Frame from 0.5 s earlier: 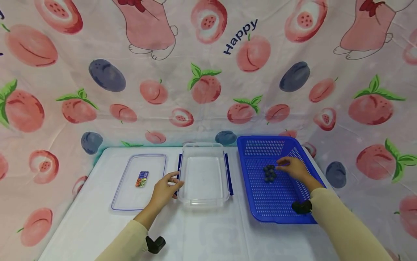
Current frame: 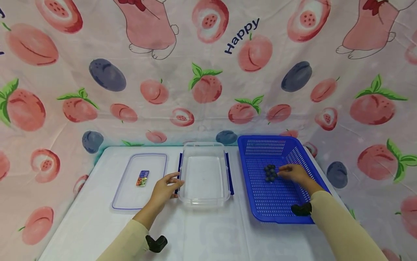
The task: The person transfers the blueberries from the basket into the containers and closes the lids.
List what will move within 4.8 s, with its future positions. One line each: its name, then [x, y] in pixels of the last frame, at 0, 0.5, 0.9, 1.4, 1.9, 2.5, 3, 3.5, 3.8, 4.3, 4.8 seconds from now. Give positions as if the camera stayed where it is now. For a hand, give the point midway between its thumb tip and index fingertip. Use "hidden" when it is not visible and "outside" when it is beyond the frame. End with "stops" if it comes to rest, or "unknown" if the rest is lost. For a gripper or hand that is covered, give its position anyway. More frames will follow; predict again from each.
blueberry: [276, 175] [275, 175] [275, 175] [275, 175] [276, 173] [278, 170] [275, 166] [265, 163] [258, 163] [245, 163] [231, 164]
right hand: [280, 171] [278, 174] [277, 175] [277, 175] [279, 174] [280, 169] [277, 162] [266, 160] [260, 161] [247, 162] [233, 165]

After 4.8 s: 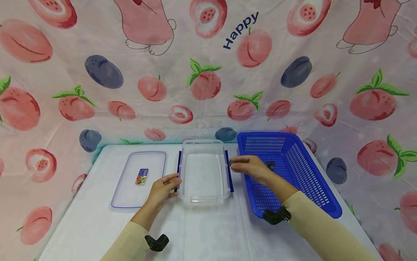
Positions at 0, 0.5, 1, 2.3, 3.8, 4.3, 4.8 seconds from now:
blueberry: [230, 162] [215, 166] [204, 167] [197, 173] [187, 169] stops
left hand: [181, 177] [181, 177] [182, 172] [182, 169] stops
right hand: [232, 163] [217, 165] [206, 167] [198, 172] [272, 147] [277, 160] [276, 165]

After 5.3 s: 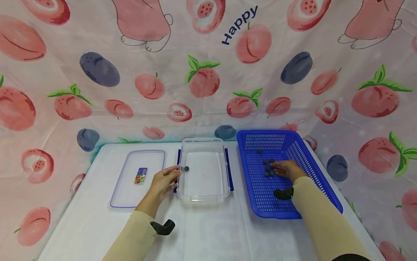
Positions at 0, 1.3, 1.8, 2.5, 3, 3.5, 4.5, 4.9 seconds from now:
blueberry: [272, 167] [273, 168] [271, 165] [259, 160] [250, 158] [236, 158] [211, 161] [201, 166]
right hand: [276, 164] [274, 164] [272, 161] [261, 158] [251, 156] [238, 157] [213, 160] [202, 164]

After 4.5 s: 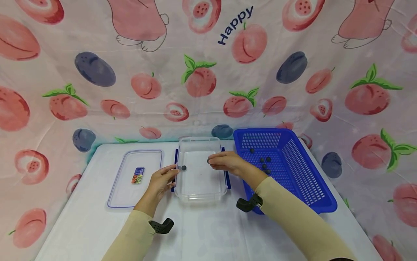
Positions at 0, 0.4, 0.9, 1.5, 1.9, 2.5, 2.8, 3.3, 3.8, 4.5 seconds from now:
blueberry: [208, 161] [199, 165] [195, 170] [197, 173] [195, 174] [190, 166] stops
right hand: [211, 160] [200, 164] [196, 169] [198, 170] [197, 170] [225, 132] [256, 128] [256, 143] [254, 147] [252, 149]

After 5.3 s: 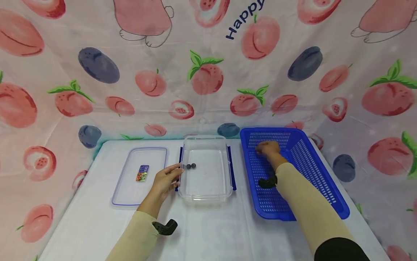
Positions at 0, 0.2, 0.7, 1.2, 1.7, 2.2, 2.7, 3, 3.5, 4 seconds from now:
blueberry: [257, 150] [257, 147] [251, 147] [240, 154] [225, 163] [212, 166] [204, 168] [200, 170] stops
right hand: [258, 147] [258, 142] [253, 143] [242, 152] [227, 161] [214, 164] [206, 165] [201, 168] stops

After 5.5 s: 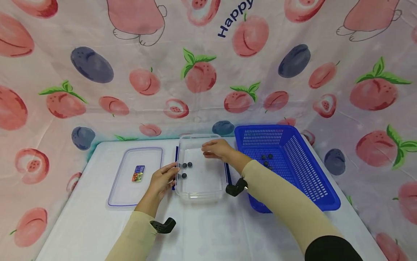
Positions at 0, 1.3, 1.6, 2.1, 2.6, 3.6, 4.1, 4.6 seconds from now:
blueberry: [270, 157] [270, 157] [271, 156] [270, 156] [270, 156] [267, 154] [258, 154] [248, 155]
right hand: [205, 147] [272, 152] [270, 154] [270, 155] [271, 155] [268, 150] [260, 152] [250, 153]

